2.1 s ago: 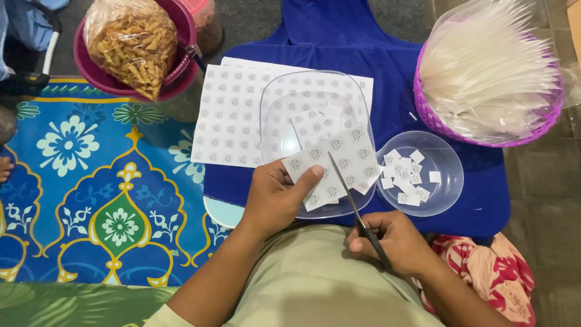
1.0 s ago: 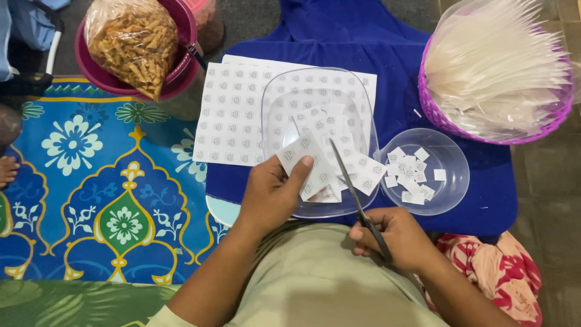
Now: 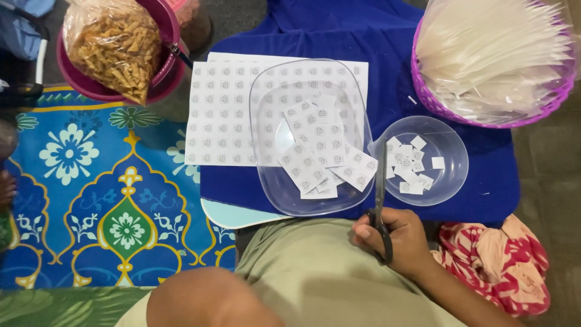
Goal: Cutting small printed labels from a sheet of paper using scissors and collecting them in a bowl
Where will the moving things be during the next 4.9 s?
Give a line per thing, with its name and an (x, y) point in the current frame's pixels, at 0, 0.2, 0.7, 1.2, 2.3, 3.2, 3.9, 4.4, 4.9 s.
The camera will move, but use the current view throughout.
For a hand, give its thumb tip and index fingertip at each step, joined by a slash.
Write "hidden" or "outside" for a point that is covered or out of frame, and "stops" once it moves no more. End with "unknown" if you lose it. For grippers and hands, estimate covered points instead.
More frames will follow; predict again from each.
black-handled scissors: (379, 204) (394, 195) (384, 201) (382, 200) (372, 202) (444, 142) (354, 212) (355, 199) (352, 197)
long printed label strip: (314, 132) (318, 134) (326, 139) (324, 137) (310, 111) (326, 157) (302, 128) (318, 149) (313, 149)
right hand: (358, 229)/(357, 232) (368, 219)/(364, 222) (362, 224)/(358, 230) (361, 224)/(358, 229) (354, 223)/(355, 231) (390, 156)/(389, 163) (343, 252)/(337, 229) (342, 237)/(340, 226) (338, 231)/(343, 232)

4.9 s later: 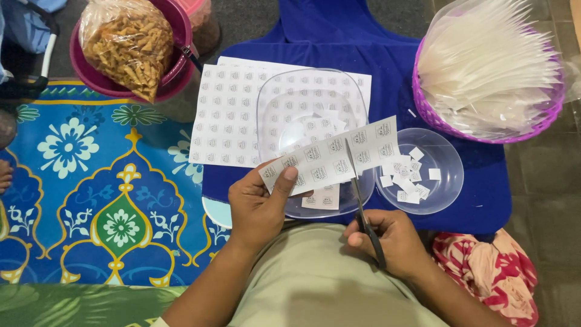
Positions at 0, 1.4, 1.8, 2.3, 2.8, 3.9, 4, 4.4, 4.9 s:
black-handled scissors: (360, 207) (352, 211) (348, 220) (350, 218) (352, 216) (357, 211) (365, 206) (377, 200) (425, 199)
long printed label strip: (330, 158) (295, 165) (294, 141) (323, 152) (328, 160) (301, 165) (303, 169) hidden hidden
left hand: (292, 176)/(296, 163) (277, 174)/(283, 167) (275, 152)/(282, 146) (303, 161)/(321, 157) (309, 167)/(326, 167) (306, 167)/(313, 151) (295, 163)/(302, 136) (301, 164)/(316, 156) (326, 147)/(360, 138)
right hand: (347, 239)/(349, 241) (344, 237)/(346, 246) (341, 256)/(341, 248) (340, 251)/(342, 244) (342, 249)/(345, 247) (348, 239)/(353, 243) (355, 235)/(358, 241) (363, 230)/(365, 233) (397, 218)/(389, 220)

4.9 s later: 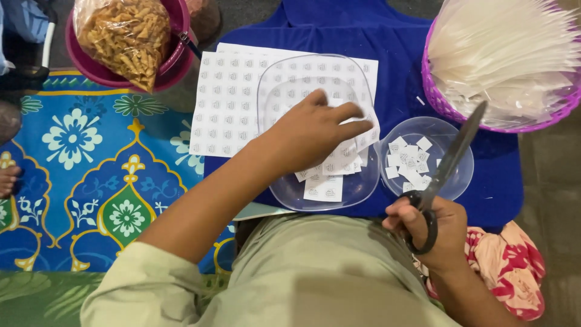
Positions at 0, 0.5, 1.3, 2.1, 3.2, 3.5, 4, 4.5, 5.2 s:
black-handled scissors: (432, 189) (434, 189) (412, 191) (407, 186) (401, 158) (443, 152) (445, 150) (368, 209) (364, 202)
small square label piece: (367, 134) (379, 121) (292, 127) stops
long printed label strip: (323, 188) (323, 188) (324, 190) (332, 181) (330, 228) (321, 188) (328, 155) (294, 113) (320, 147)
left hand: (331, 133)/(367, 125) (367, 113)/(366, 115) (321, 215)/(324, 210) (303, 186)/(316, 175) (296, 271)/(285, 278) (246, 202)/(261, 121) (291, 172)/(300, 154) (257, 136)/(268, 122) (285, 162)/(295, 148)
right hand: (402, 208)/(394, 210) (405, 205)/(396, 209) (384, 210)/(378, 213) (378, 207)/(373, 213) (374, 184)/(362, 187) (393, 172)/(397, 165) (396, 163)/(407, 158) (356, 255)/(352, 229) (349, 238)/(350, 228)

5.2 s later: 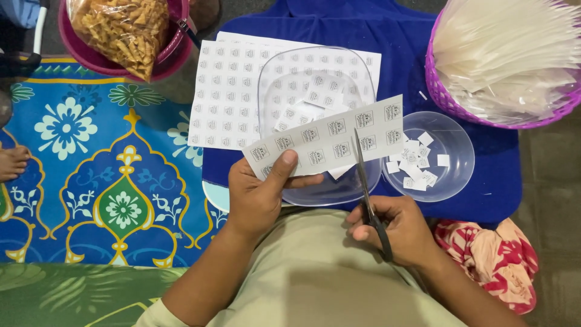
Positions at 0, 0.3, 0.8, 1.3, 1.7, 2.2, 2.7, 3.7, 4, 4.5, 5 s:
black-handled scissors: (367, 198) (366, 196) (364, 193) (358, 191) (354, 192) (350, 208) (353, 206) (356, 201) (353, 201) (351, 201) (387, 194)
long printed label strip: (325, 143) (322, 142) (323, 153) (315, 153) (291, 160) (289, 128) (323, 140) (333, 153) (330, 154) (306, 166) (342, 161)
left hand: (288, 158)/(298, 143) (287, 158)/(298, 144) (292, 165)/(300, 156) (287, 165)/(298, 157) (285, 161)/(291, 155) (276, 140)/(290, 126) (308, 150)/(327, 142) (319, 163)/(337, 153) (317, 163)/(334, 156) (316, 163)/(332, 147) (290, 128)/(290, 95)
right hand: (352, 234)/(352, 224) (351, 230)/(356, 227) (351, 232)/(354, 222) (345, 226)/(352, 227) (343, 221)/(350, 229) (341, 245)/(341, 234) (342, 245)/(343, 233) (344, 242)/(348, 233) (343, 237)/(346, 234) (340, 230)/(350, 235) (363, 224)/(364, 224)

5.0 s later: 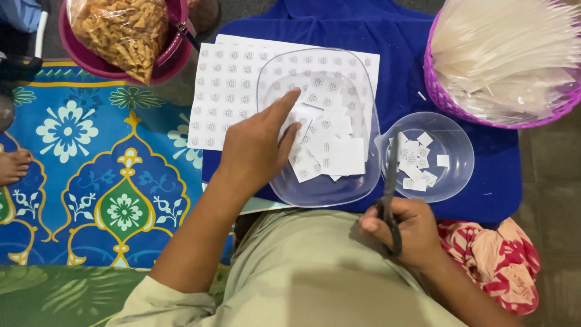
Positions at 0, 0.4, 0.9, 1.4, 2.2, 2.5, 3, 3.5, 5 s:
black-handled scissors: (389, 195) (401, 190) (387, 187) (389, 186) (417, 171) (388, 188) (359, 208) (357, 205) (372, 202)
six-label paper piece: (304, 164) (314, 167) (314, 187) (323, 179) (352, 172) (326, 146) (318, 123) (311, 120) (334, 135)
left hand: (292, 130)/(293, 97) (318, 177)/(297, 172) (313, 211)/(293, 203) (299, 181)/(311, 178) (331, 186)/(326, 156) (311, 149)/(309, 135) (307, 133)/(305, 119) (299, 133)/(298, 124) (339, 164)/(321, 135)
right hand: (364, 224)/(366, 225) (368, 212)/(372, 217) (363, 204)/(365, 209) (366, 206)/(364, 210) (375, 179)/(378, 186) (349, 207)/(355, 207) (346, 247)/(345, 230) (344, 242)/(343, 226) (355, 242)/(353, 228)

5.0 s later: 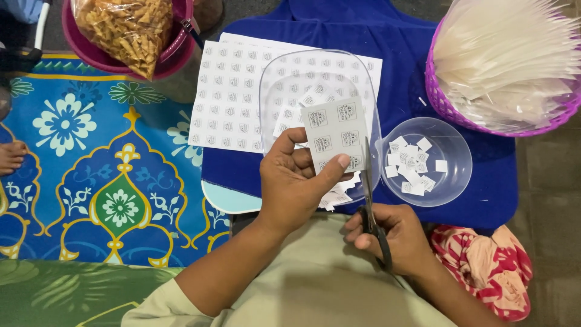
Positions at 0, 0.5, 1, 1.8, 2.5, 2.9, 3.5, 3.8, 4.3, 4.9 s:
black-handled scissors: (369, 204) (365, 204) (362, 204) (364, 201) (362, 204) (363, 202) (365, 202) (363, 201) (356, 200) (358, 203)
six-label paper piece: (335, 136) (330, 138) (327, 142) (334, 159) (329, 168) (333, 172) (335, 179) (334, 180) (325, 171) (313, 156)
left hand: (338, 165)/(321, 137) (339, 161)/(332, 145) (330, 156)/(326, 156) (335, 169)/(333, 171) (331, 162)/(326, 153) (336, 168)/(332, 161) (337, 172)/(332, 164) (336, 173)/(331, 166) (325, 161)/(322, 158) (313, 149)/(304, 142)
right hand: (352, 243)/(350, 230) (348, 240)/(348, 231) (347, 239)/(350, 237) (348, 240)/(352, 235) (347, 246)/(349, 236) (349, 246)/(346, 229) (349, 247)/(349, 235) (348, 243)/(350, 236) (346, 232)/(349, 235) (349, 247)/(345, 233)

